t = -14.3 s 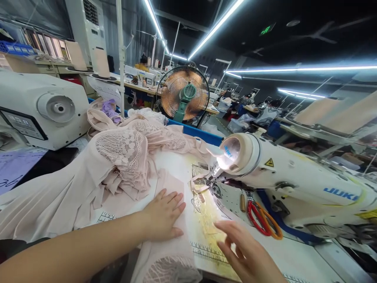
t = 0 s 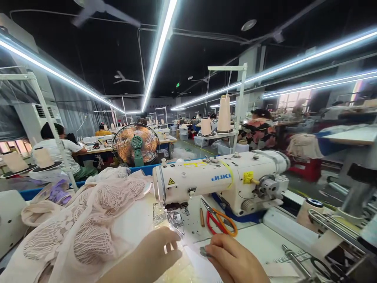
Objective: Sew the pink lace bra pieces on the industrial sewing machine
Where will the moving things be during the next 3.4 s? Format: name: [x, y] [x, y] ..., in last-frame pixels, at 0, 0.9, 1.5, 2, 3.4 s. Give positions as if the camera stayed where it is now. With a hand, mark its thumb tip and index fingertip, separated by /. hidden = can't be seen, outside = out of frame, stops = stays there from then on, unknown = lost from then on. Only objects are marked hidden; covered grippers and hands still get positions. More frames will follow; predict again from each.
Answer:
empty metal bobbin: [204, 252] [218, 156] hidden hidden hidden
left hand: [177, 255]/[181, 245] [216, 160]/[215, 153] [222, 163]/[214, 157] [226, 167]/[236, 167] [200, 164]/[203, 166]
right hand: [215, 256]/[206, 253] [215, 146]/[216, 147] [240, 141]/[240, 142] [233, 161]/[224, 163] [211, 161]/[214, 160]

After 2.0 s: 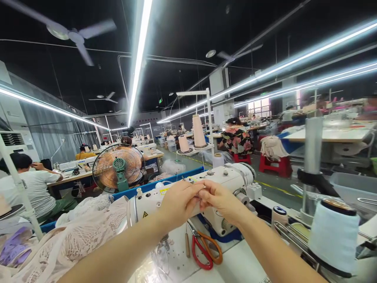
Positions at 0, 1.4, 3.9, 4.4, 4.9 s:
left hand: [195, 196]/[204, 194] [177, 189]/[181, 190] stops
right hand: [197, 192]/[194, 190] [187, 184]/[189, 182] [186, 182]/[190, 180] [189, 185]/[193, 183] [193, 182]/[196, 181]

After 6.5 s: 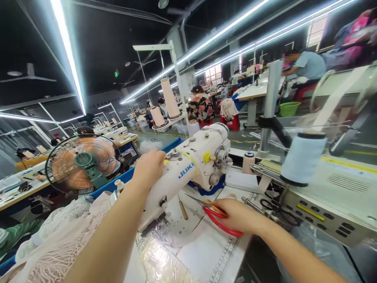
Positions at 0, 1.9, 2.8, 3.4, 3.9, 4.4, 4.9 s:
red and orange scissors: [217, 214] [194, 202] stops
left hand: [162, 158]/[164, 159] outside outside outside outside outside outside
right hand: [215, 219]/[217, 217] outside outside outside outside outside outside

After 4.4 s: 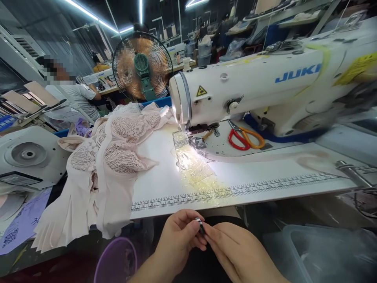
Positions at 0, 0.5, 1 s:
metal bobbin case: [200, 227] [214, 243] [203, 231]
bobbin wound with pale thread: [200, 224] [213, 243] [203, 231]
left hand: [201, 220]/[203, 220] [211, 239]/[216, 237] [200, 225]/[199, 221]
right hand: [212, 238]/[202, 238] [220, 219]/[222, 239] [220, 234]/[228, 251]

